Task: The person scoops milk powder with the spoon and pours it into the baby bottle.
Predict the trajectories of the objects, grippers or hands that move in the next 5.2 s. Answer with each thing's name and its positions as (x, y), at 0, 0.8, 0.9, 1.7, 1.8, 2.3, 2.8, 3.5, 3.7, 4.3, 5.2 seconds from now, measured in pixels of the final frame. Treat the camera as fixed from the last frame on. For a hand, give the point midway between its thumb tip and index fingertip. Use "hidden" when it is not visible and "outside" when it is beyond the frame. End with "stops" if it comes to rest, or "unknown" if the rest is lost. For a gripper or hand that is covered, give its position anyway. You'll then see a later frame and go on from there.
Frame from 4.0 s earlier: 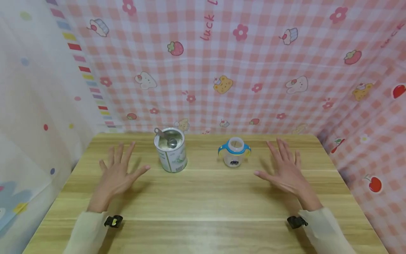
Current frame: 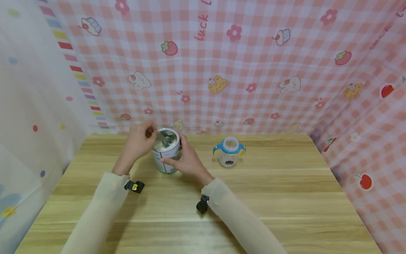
metal measuring spoon: (161, 136) (164, 138) (164, 138) (163, 141) (163, 141) (160, 141) (158, 140) (157, 137) (157, 137) (159, 134) (176, 132)
left hand: (158, 132) (162, 136) (162, 136) (160, 138) (159, 138) (153, 138) (150, 136) (146, 137) (146, 137) (147, 135) (163, 133)
right hand: (168, 143) (168, 144) (169, 143) (168, 143) (168, 143) (168, 143) (168, 143) (168, 143) (169, 144) (181, 144) (211, 137)

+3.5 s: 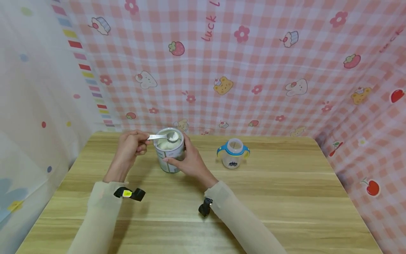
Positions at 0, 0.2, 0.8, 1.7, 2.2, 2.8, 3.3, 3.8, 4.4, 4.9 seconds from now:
metal measuring spoon: (162, 136) (162, 136) (164, 133) (181, 132) (192, 133) (210, 136) (221, 139) (224, 140) (226, 141) (226, 143)
left hand: (151, 136) (151, 136) (152, 134) (168, 132) (180, 132) (197, 134) (208, 137) (213, 137) (217, 138) (219, 141)
right hand: (172, 143) (174, 143) (185, 144) (216, 138) (227, 138) (233, 145) (233, 149) stops

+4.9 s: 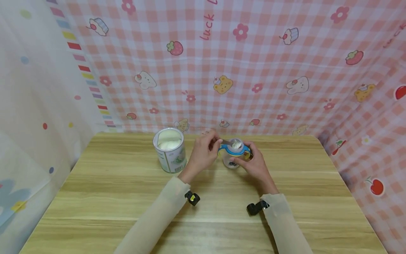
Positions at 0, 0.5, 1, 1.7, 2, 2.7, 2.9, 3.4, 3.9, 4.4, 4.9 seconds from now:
metal measuring spoon: (226, 143) (227, 143) (227, 145) (228, 145) (227, 144) (227, 142) (227, 142) (223, 135) (212, 128) (195, 125) (176, 126)
left hand: (219, 140) (220, 144) (221, 149) (219, 146) (218, 143) (216, 141) (216, 140) (211, 135) (201, 129) (183, 126) (165, 126)
right hand: (233, 149) (233, 149) (233, 150) (233, 149) (233, 149) (233, 147) (234, 146) (233, 142) (230, 139) (220, 136) (205, 137)

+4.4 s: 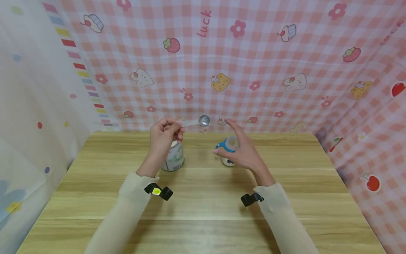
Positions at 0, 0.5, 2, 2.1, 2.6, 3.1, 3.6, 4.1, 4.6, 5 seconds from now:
metal measuring spoon: (192, 123) (174, 125) (158, 133) (158, 134) (160, 134) (162, 135) (165, 139) stops
left hand: (180, 124) (162, 124) (151, 133) (151, 133) (156, 134) (159, 135) (164, 139) stops
right hand: (218, 134) (202, 135) (174, 143) stops

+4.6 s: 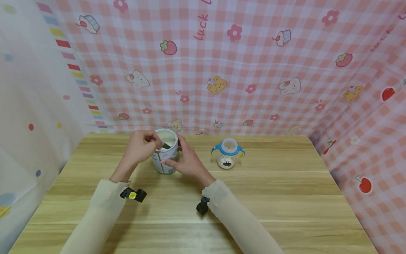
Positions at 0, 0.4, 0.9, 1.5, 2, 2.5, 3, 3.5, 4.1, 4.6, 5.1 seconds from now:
metal measuring spoon: (162, 144) (161, 143) (159, 143) (156, 142) (154, 140) stops
left hand: (161, 144) (159, 142) (154, 140) (148, 139) (144, 139) (145, 140) (143, 139) stops

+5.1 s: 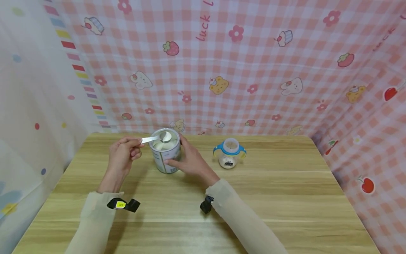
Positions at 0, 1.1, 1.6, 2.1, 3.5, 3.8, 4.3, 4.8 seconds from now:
metal measuring spoon: (154, 138) (168, 133) (179, 132) (194, 132) (219, 140) (221, 141) (222, 143) (223, 144)
left hand: (143, 139) (156, 134) (166, 132) (181, 132) (208, 138) (211, 139) (214, 141) (216, 144)
right hand: (171, 144) (190, 141) (206, 135) (219, 137) (228, 149) stops

